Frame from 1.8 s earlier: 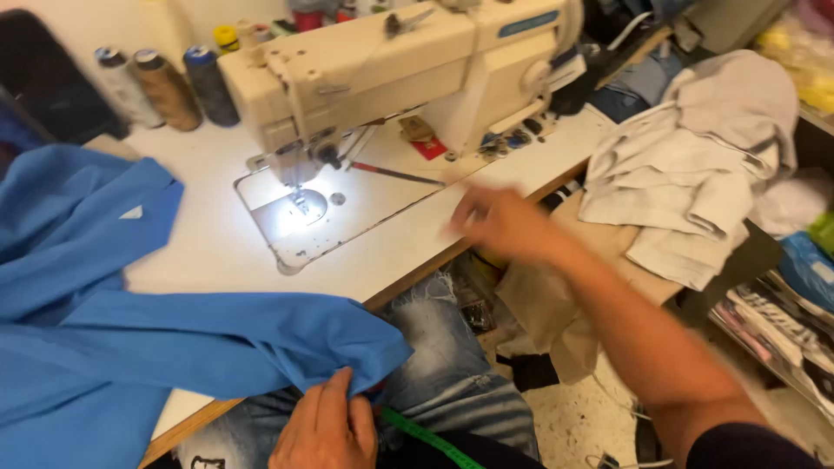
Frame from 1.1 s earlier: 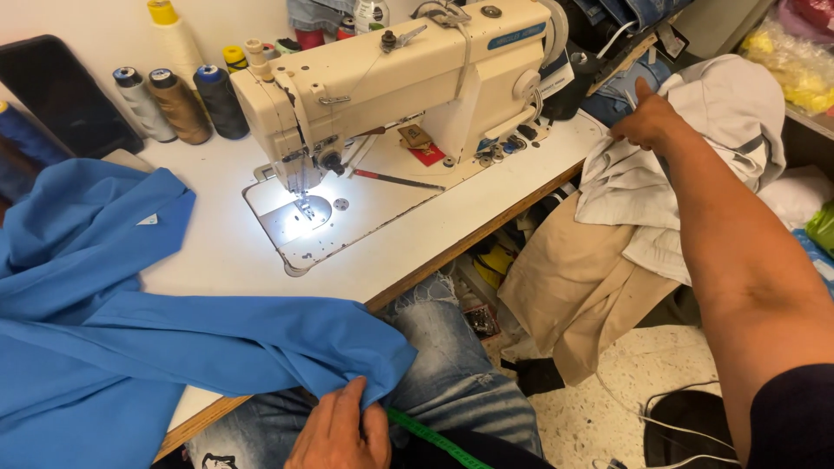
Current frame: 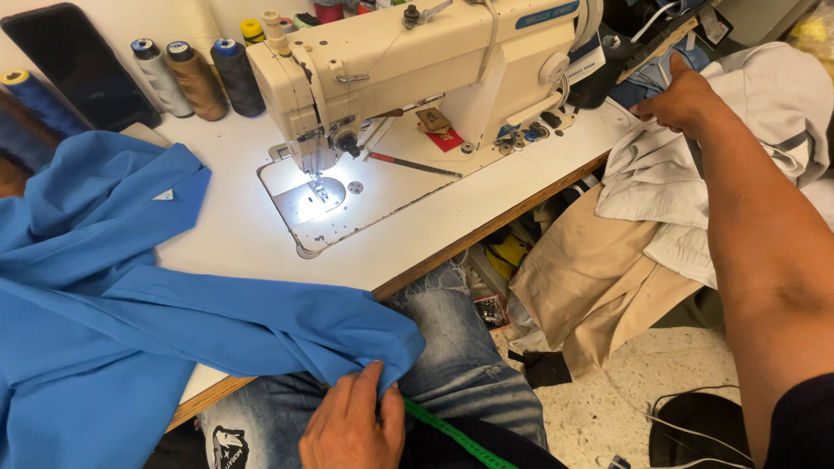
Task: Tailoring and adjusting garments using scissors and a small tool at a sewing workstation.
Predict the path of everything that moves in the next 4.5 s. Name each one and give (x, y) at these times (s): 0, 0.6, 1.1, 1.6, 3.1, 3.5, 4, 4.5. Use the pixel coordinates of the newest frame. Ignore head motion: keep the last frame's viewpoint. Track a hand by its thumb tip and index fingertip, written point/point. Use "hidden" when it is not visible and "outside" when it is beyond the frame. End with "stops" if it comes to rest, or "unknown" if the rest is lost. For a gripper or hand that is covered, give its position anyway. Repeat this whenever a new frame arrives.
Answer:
blue garment: (130, 300) (130, 301) (130, 301) (138, 301) (157, 294) (159, 293) (88, 343) (100, 343)
scissors with teal handles: hidden (679, 113) (681, 111) (577, 191) (432, 378) (429, 398) (451, 349) (444, 349)
left hand: (380, 382)/(377, 360) (383, 380)/(378, 361) (384, 380)/(378, 360) (385, 359)/(378, 346) (394, 343)/(388, 348) (337, 306)/(330, 312) (336, 203)/(313, 227) (360, 206)/(330, 218)
right hand: (639, 114)/(673, 56) (634, 110)/(669, 52) (639, 93)/(697, 36) (543, 204)/(540, 206) (393, 395)/(421, 396) (392, 412)/(437, 406) (403, 323)/(414, 346) (397, 312)/(410, 340)

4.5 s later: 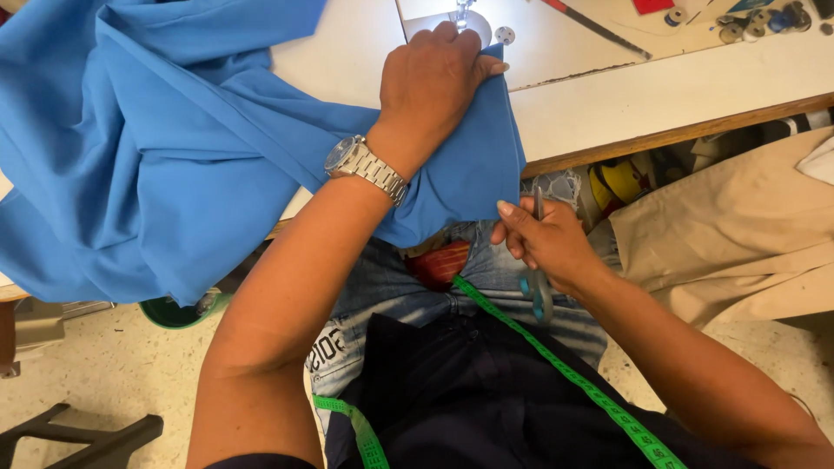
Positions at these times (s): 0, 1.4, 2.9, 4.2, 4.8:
blue garment: (208, 137) (217, 149) (219, 154) (217, 170) (218, 170)
scissors with teal handles: (538, 261) (561, 177) (559, 166) (591, 158) (559, 174)
left hand: (503, 60)/(460, 67) (499, 177)/(494, 129) stops
right hand: (500, 204)/(503, 237) (513, 175)/(502, 164) (512, 166)/(502, 150) (523, 168)/(514, 153) (526, 174)/(527, 169)

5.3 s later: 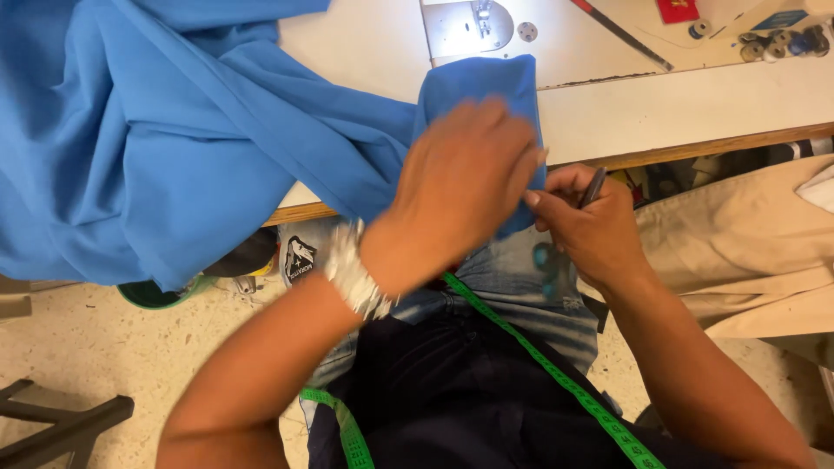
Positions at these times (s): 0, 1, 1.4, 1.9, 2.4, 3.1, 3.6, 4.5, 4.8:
blue garment: (208, 130) (208, 199) (214, 198) (228, 196) (233, 197) (219, 201) (218, 203) (221, 192) (221, 192)
scissors with teal handles: (571, 232) (496, 295) (484, 303) (489, 315) (492, 308) (521, 312) (540, 292) (561, 283) (561, 283)
left hand: (534, 145)/(516, 168) (353, 293)/(340, 276) (354, 288)/(350, 259) (403, 289)/(390, 287) (402, 294)/(379, 301) (437, 312)/(404, 293) (442, 302)/(407, 278) (465, 303)/(433, 276) (464, 305)/(435, 275)
right hand: (528, 193)/(539, 201) (453, 272)/(448, 290) (445, 266)/(430, 275) (424, 317)/(430, 317) (426, 317)/(432, 310) (467, 294)/(461, 293) (531, 229)/(530, 237) (498, 298)/(513, 287) (502, 299)/(507, 288)

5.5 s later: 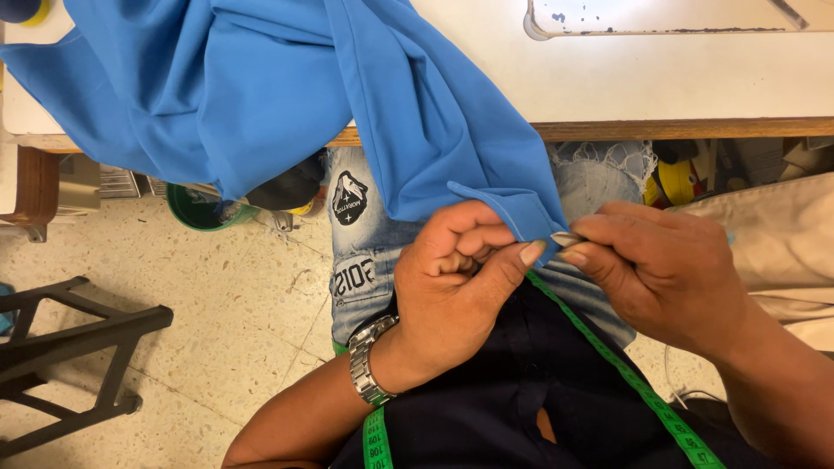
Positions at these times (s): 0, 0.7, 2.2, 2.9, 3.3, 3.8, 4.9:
blue garment: (306, 94) (310, 92) (297, 95) (288, 94) (280, 102) stops
scissors with teal handles: (641, 245) (643, 251) (609, 246) (562, 238) (534, 229) (551, 227) (613, 251)
left hand: (535, 253)/(506, 220) (537, 251)/(506, 214) (493, 237)/(478, 186) (451, 240)/(449, 187) (454, 260)/(448, 194) (469, 247)/(452, 198) (487, 254)/(447, 214)
right hand: (573, 254)/(573, 239) (567, 250)/(583, 248) (559, 203)/(528, 195) (498, 205)/(470, 170) (456, 200)/(467, 218) (475, 204)/(472, 195) (524, 225)/(524, 215)

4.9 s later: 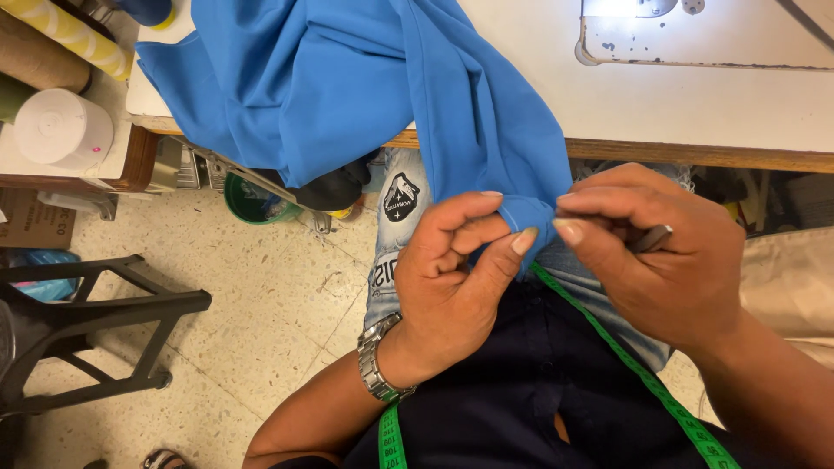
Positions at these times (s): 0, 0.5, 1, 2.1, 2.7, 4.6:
blue garment: (365, 91) (368, 89) (371, 88) (372, 83) (372, 84) (339, 50)
scissors with teal handles: (645, 245) (647, 273) (650, 285) (720, 231) (729, 234) hidden
left hand: (526, 240)/(493, 201) (541, 244)/(518, 223) (542, 239)/(512, 202) (560, 239)/(546, 190) (560, 244)/(544, 194) (351, 253)/(346, 243)
right hand: (562, 217)/(564, 208) (577, 230)/(573, 221) (615, 256)/(611, 252) (604, 258)/(599, 234) (602, 255)/(607, 237) unknown

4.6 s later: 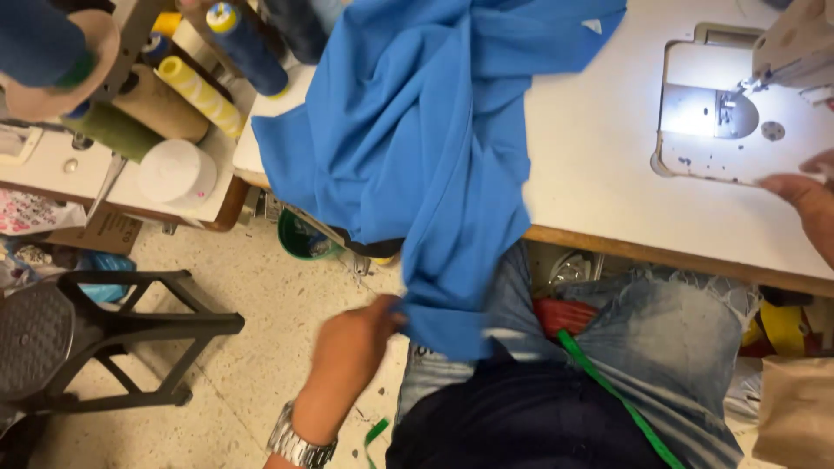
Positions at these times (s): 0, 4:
blue garment: (424, 137) (479, 143)
left hand: (405, 320)/(400, 308) (528, 95)/(500, 89)

